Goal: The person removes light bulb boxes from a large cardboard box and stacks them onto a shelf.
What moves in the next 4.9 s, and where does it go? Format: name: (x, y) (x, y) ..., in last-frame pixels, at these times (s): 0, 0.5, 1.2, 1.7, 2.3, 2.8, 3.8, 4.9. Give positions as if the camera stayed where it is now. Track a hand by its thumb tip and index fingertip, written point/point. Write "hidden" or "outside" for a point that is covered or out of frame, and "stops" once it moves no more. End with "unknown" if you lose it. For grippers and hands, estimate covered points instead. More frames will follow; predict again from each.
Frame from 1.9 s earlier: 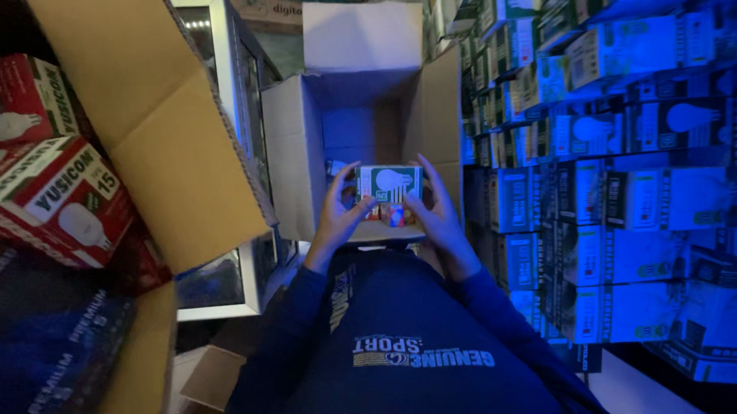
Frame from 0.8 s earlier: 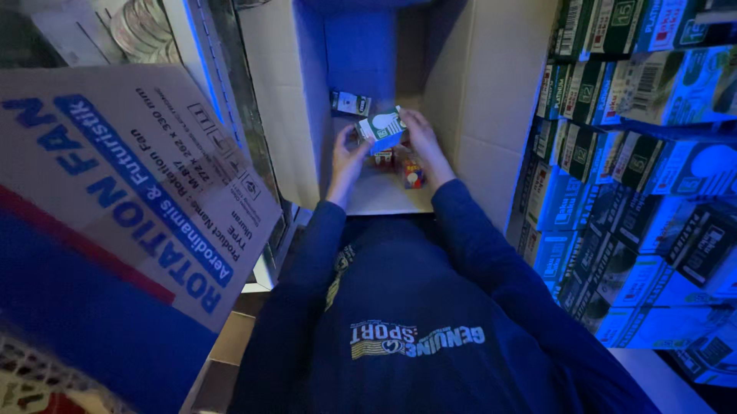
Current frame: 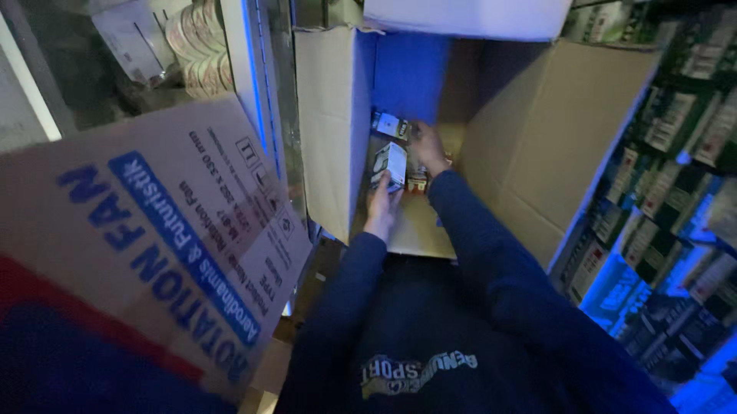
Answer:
green and white light bulb box: (389, 166) (391, 176) outside hidden hidden hidden hidden hidden
slim white light bulb box: (391, 125) (411, 116) outside hidden hidden hidden hidden hidden
left hand: (388, 170)/(388, 169) (384, 189)/(389, 190) (450, 174)/(469, 155) outside unknown
right hand: (404, 132)/(407, 122) (412, 149)/(409, 133) (625, 243)/(632, 211) outside outside outside outside outside

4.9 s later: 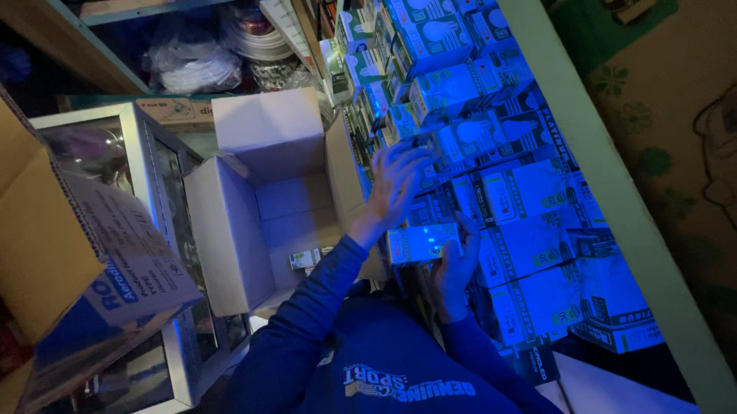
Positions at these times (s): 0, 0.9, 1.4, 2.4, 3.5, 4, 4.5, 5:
slim white light bulb box: (423, 244) (414, 215) (416, 189) (462, 165) (488, 156) (479, 172) stops
left hand: (420, 175)/(433, 159) (395, 242)/(385, 202) (405, 220)/(386, 181) (451, 195)/(425, 152) (471, 187)/(450, 147) (424, 220)/(405, 180) (334, 287)/(320, 266) (344, 345)/(339, 327)
right hand: (452, 240)/(458, 214) (451, 228)/(460, 198) (428, 229)/(455, 201) (428, 230)/(466, 201) (432, 233)/(465, 205) (432, 241)/(458, 214) (333, 284)/(332, 260) (350, 308)/(343, 291)

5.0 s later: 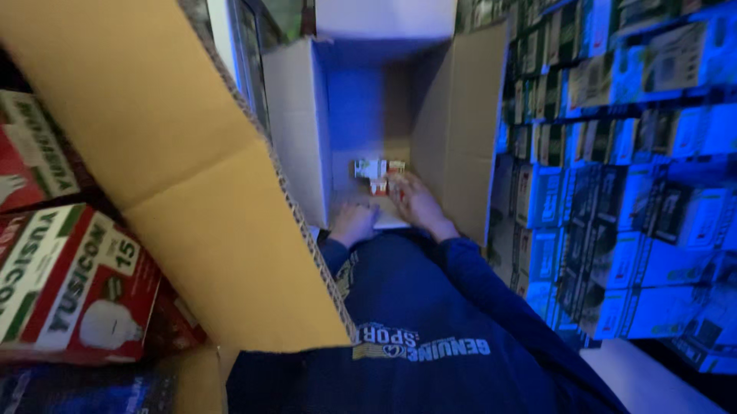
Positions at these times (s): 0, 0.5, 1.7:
left hand: (378, 231)/(374, 212) (388, 224)/(371, 208) (351, 225)/(341, 224)
right hand: (396, 197)/(392, 177) (390, 188)/(392, 170) (350, 217)/(356, 201)

